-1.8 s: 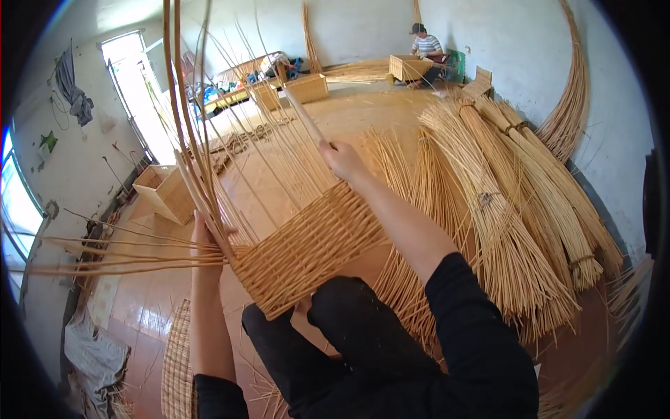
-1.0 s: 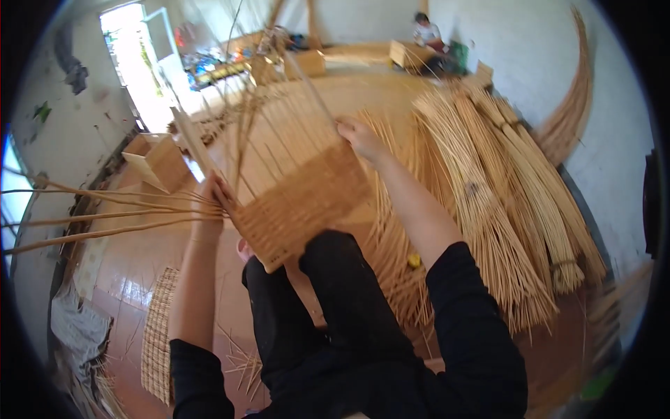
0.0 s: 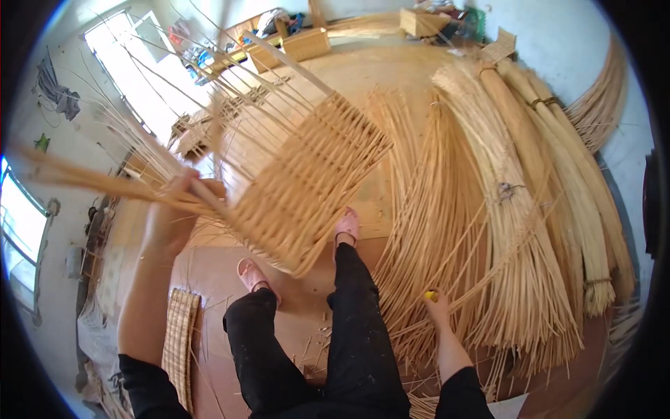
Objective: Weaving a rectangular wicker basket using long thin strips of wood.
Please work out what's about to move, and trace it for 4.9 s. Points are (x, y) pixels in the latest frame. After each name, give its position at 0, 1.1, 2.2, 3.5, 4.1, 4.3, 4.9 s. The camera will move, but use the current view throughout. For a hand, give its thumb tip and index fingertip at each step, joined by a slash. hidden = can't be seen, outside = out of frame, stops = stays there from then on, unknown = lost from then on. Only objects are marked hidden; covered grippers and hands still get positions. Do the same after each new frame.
partly woven rectangular wicker basket: (309, 183) (239, 301) (334, 259) (348, 219) stops
yellow tape measure: (430, 296) (220, 355) (367, 90) (354, 398) (302, 295) (287, 275) (268, 258)
left hand: (186, 173)/(204, 178) (238, 315)/(243, 302) (186, 246)/(188, 240) (263, 278)/(283, 272) (217, 199)/(220, 201) (224, 196)/(227, 197) (223, 196)/(226, 197)
right hand: (427, 297)/(435, 288) (317, 313)/(314, 283) (370, 94)/(373, 91) (411, 353)/(419, 347) (444, 295)/(443, 286) (419, 285)/(417, 278) (393, 271)/(387, 267)

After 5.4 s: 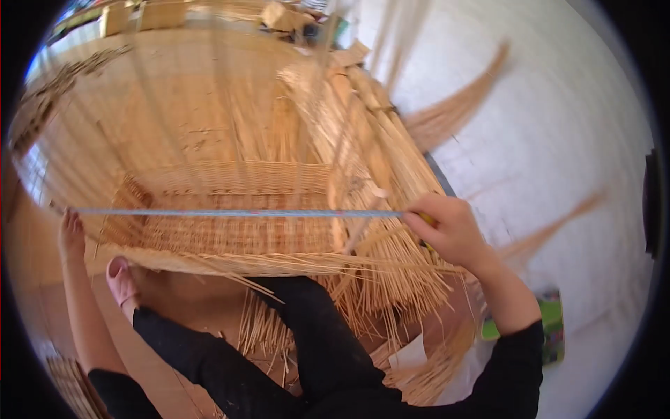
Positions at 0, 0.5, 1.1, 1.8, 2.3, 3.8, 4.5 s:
partly woven rectangular wicker basket: (230, 220) (230, 220) (230, 220) (219, 253) (227, 263) (215, 239) (191, 246)
yellow tape measure: (424, 219) (422, 206) (376, 352) (367, 353) hidden hidden hidden
left hand: (67, 214)/(69, 206) (86, 234)/(91, 234) (309, 270)/(302, 261) (234, 316)/(243, 304) (169, 272)/(243, 284) (281, 317)/(264, 302) (223, 356)/(195, 349)
right hand: (410, 217)/(410, 215) (401, 207)/(401, 203) (361, 341)/(353, 341) (352, 309)/(348, 302) (299, 261)/(293, 257) (298, 267)/(297, 261) (290, 250)/(285, 229)

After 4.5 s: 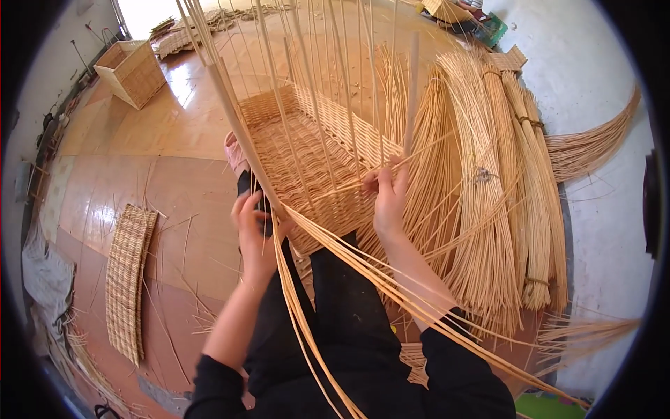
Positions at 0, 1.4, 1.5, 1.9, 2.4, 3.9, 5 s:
partly woven rectangular wicker basket: (314, 162) (308, 171) (307, 171) (305, 173) (300, 173) (322, 165) (335, 149)
left hand: (286, 226)/(268, 203) (373, 167)/(374, 168) (372, 169)/(373, 172) (386, 162)/(375, 169) (378, 178)/(367, 165) (306, 221)/(297, 211) (336, 171)/(327, 164)
right hand: (388, 169)/(391, 153) (395, 143)/(399, 127) (400, 134)/(402, 121) (441, 158)/(426, 157) (366, 177)/(372, 169) (332, 217)/(333, 196) (369, 169)/(358, 175)

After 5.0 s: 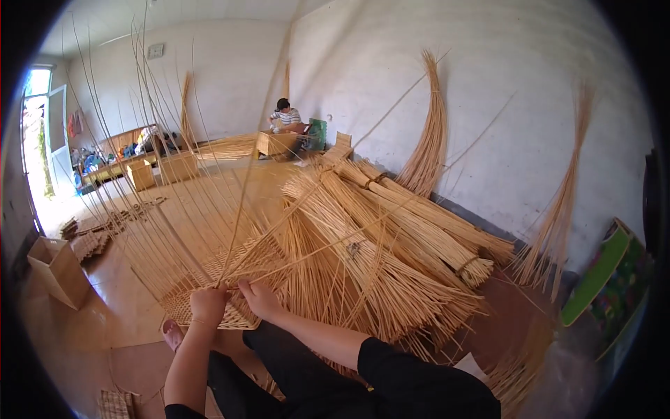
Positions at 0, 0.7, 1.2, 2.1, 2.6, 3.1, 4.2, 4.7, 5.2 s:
partly woven rectangular wicker basket: (225, 288) (199, 315) (194, 316) (194, 314) (199, 313) (200, 314) (198, 309) (186, 313) (198, 309)
left hand: (228, 296)/(221, 295) (172, 337)/(161, 331) (167, 315)/(170, 324) (175, 318)/(175, 324) (203, 287)/(197, 299) (205, 294)/(197, 298) (211, 307)/(203, 301) (197, 307)/(191, 294) (213, 312)/(206, 292)
right hand: (238, 281)/(239, 291) (201, 275)/(207, 275) (198, 283)/(206, 283) (199, 257)/(197, 238) (203, 252)/(198, 241) (247, 253)/(247, 255) (200, 299)/(204, 294) (217, 318)/(218, 313) (236, 285)/(237, 288)

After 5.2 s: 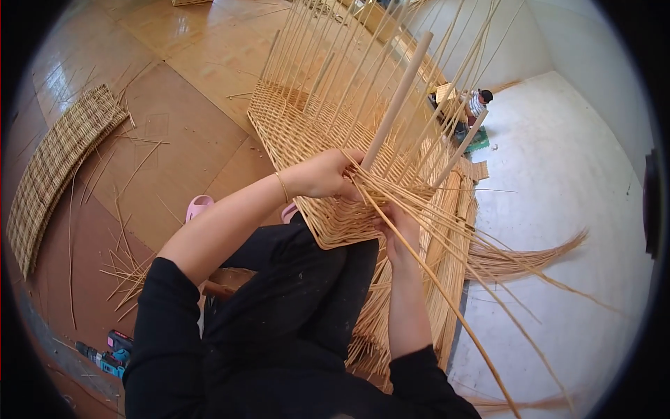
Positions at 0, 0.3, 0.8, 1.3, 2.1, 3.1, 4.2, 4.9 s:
partly woven rectangular wicker basket: (335, 168) (332, 163) (331, 163) (339, 174) (341, 173) (355, 183) (368, 188) (365, 177)
left hand: (358, 200)/(371, 173) (364, 184)/(356, 164) (348, 155)/(340, 136) (358, 148)/(342, 136) (386, 153)/(370, 148) (430, 96)/(422, 117) (285, 171)/(286, 157) (346, 186)/(350, 169)
right hand: (395, 203)/(389, 203) (407, 169)/(411, 165) (437, 153)/(449, 145) (413, 157)/(411, 149) (417, 167)/(428, 151) (400, 173)/(392, 173) (397, 181)/(381, 161) (405, 224)/(399, 199)

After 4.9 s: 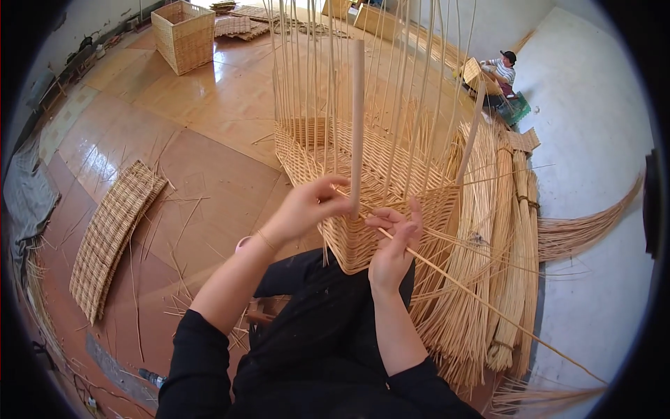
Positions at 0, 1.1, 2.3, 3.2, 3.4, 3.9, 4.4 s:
partly woven rectangular wicker basket: (361, 189) (352, 185) (381, 203) (366, 201) stops
left hand: (343, 202)/(346, 184) (313, 205)/(306, 201) (337, 170)/(335, 185) (339, 195)/(326, 190) (342, 194)/(330, 188) (391, 178)/(383, 172) (394, 180)/(387, 183)
right hand: (413, 226)/(409, 200) (336, 219)/(364, 203) (414, 239)/(403, 229) (403, 171)/(404, 163) (375, 107)/(384, 78) (430, 157)/(431, 140) (450, 172)/(451, 169)

